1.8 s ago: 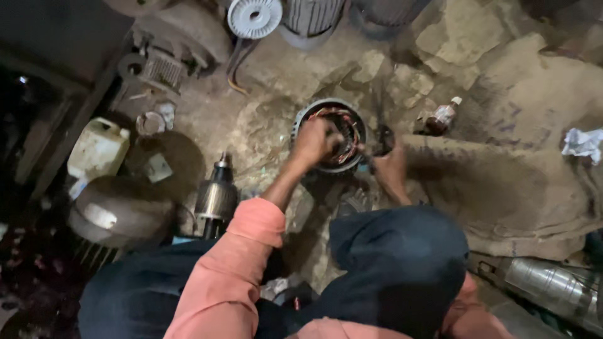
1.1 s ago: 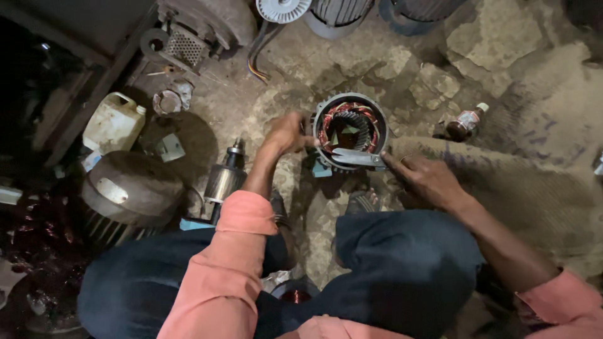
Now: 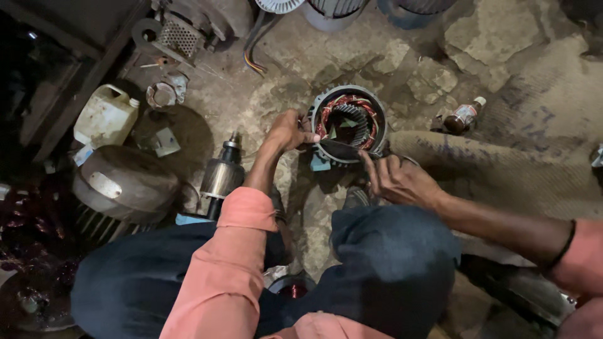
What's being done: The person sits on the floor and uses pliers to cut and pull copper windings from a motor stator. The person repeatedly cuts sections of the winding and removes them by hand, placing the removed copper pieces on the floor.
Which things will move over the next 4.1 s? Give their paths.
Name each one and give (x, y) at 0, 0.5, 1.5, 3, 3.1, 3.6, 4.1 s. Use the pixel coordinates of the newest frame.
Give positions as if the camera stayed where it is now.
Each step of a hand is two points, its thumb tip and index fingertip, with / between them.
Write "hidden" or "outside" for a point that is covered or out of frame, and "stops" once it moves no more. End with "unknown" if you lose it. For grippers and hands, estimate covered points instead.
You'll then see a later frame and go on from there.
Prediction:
large metal scissors: (360, 154) (359, 153) (348, 147) (370, 138) (366, 137) (373, 144) (387, 141)
left hand: (316, 142)/(304, 132) (318, 138)/(303, 132) (321, 126)/(312, 127) (315, 150)/(318, 142) (310, 149)/(317, 140) (301, 147)/(317, 134) (322, 140)/(327, 129)
right hand: (377, 175)/(367, 148) (387, 165)/(365, 145) (365, 164)/(349, 138) (366, 169)/(380, 132) (362, 173)/(375, 137) (368, 178)/(385, 143) (376, 168)/(397, 138)

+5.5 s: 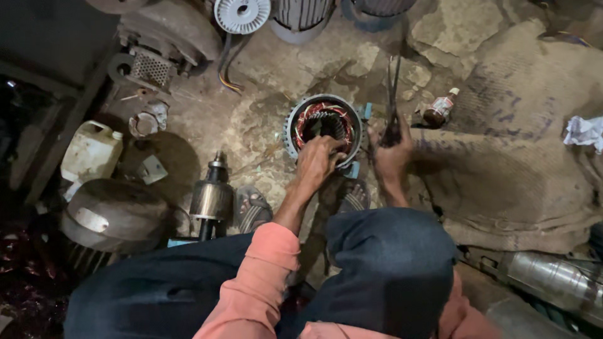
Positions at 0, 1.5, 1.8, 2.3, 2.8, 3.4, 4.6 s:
motor stator with copper windings: (324, 132) (322, 134) (321, 133) (322, 132) (322, 131) (323, 131) (310, 125)
large metal scissors: (392, 105) (374, 91) (378, 114) (370, 154) (369, 152) (373, 150) (363, 115)
left hand: (344, 155)/(341, 142) (288, 121)/(274, 115) (327, 138)/(321, 129) (344, 155)/(343, 144) (344, 154)/(343, 144) (345, 154)/(344, 145) (294, 94)/(283, 81)
right hand: (369, 130)/(391, 109) (351, 113)/(381, 91) (364, 149)/(389, 120) (373, 192)/(381, 157) (376, 185)/(380, 154) (377, 190)/(389, 149) (340, 136)/(363, 126)

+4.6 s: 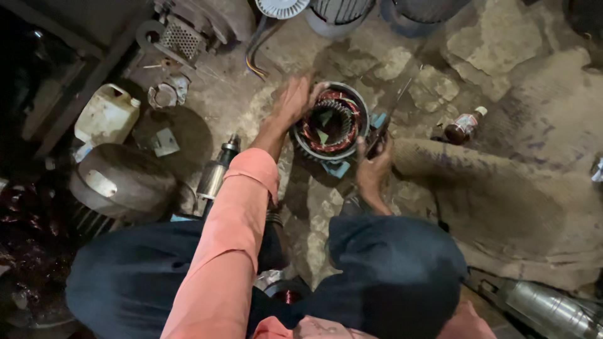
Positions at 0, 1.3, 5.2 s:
large metal scissors: (386, 121) (320, 177) hidden
left hand: (320, 88)/(311, 74) (326, 144)/(320, 136) (325, 90)/(315, 58)
right hand: (359, 138)/(384, 131) (348, 155)/(327, 144) (344, 145)/(352, 124)

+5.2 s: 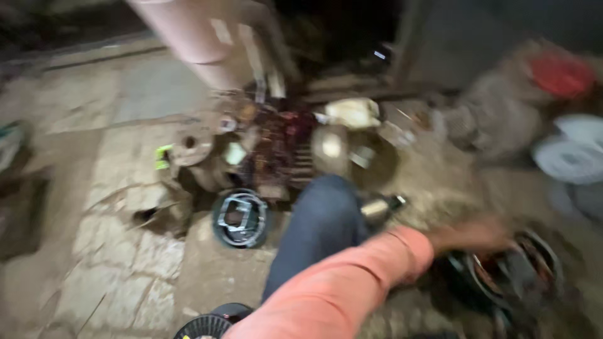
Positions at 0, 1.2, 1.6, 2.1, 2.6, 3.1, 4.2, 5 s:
motor stator with copper windings: (509, 270) (503, 274) (503, 275) (506, 278) (505, 277) (506, 275) (502, 281) (503, 284)
large metal scissors: hidden (496, 336) (490, 322) (492, 320) (492, 317) (498, 319) (484, 303) (483, 298)
left hand: (540, 254)/(558, 227) (482, 241)/(490, 223) (479, 249)/(490, 229) (482, 252)/(493, 232) (483, 251)/(490, 230) (483, 243)/(491, 229) (475, 244)/(477, 238) (475, 247)/(477, 239)
right hand: (486, 302)/(513, 297) outside (493, 338)/(483, 335) (494, 327)/outside (492, 320)/outside (500, 325)/outside (473, 289)/(469, 325) (473, 281)/(466, 305)

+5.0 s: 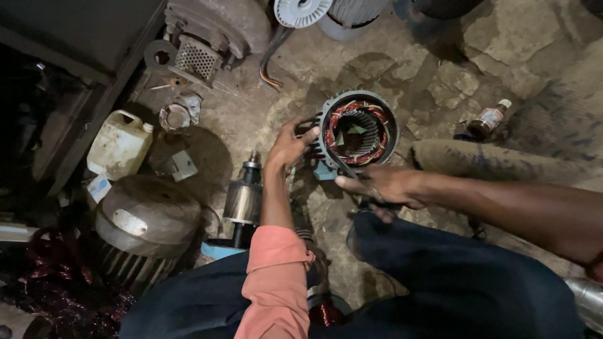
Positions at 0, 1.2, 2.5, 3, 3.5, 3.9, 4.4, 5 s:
large metal scissors: (354, 178) (328, 174) (321, 183) (322, 181) (344, 171) (406, 118) (398, 74) (397, 65)
left hand: (318, 131)/(313, 119) (329, 155)/(349, 90) (334, 149)/(329, 146) (339, 144)/(333, 140) (337, 139)/(343, 130) (340, 93)/(337, 82) (320, 121)/(307, 117) (359, 125)/(348, 93)
right hand: (336, 180)/(352, 191) (360, 192)/(348, 156) (352, 178)/(344, 165) (353, 178)/(345, 163) (369, 176)/(363, 156) (381, 140)/(410, 130) (381, 99)/(395, 84) (382, 94)/(405, 71)

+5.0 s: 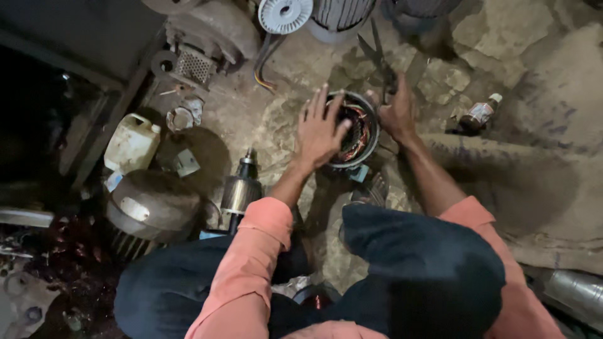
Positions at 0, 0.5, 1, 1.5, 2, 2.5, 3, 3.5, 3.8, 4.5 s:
large metal scissors: (382, 64) (364, 155) (361, 158) (358, 157) (356, 156) (351, 156) (342, 157) (338, 155) (336, 154) (350, 148)
left hand: (346, 122)/(336, 92) (314, 152)/(314, 142) (315, 149)/(313, 141) (315, 148)/(313, 142) (314, 148)/(312, 142) (311, 146)/(301, 137) (312, 145)/(302, 135) (315, 144)/(304, 134) (315, 144)/(304, 134) (312, 140)/(307, 133)
right hand: (369, 92)/(390, 70) (390, 181)/(375, 148) (393, 169)/(373, 150) (389, 168)/(370, 153) (388, 166)/(367, 148) (375, 169)/(354, 150) (359, 173)/(344, 150) (357, 173)/(340, 148) (350, 167)/(335, 147) (372, 161)/(358, 134)

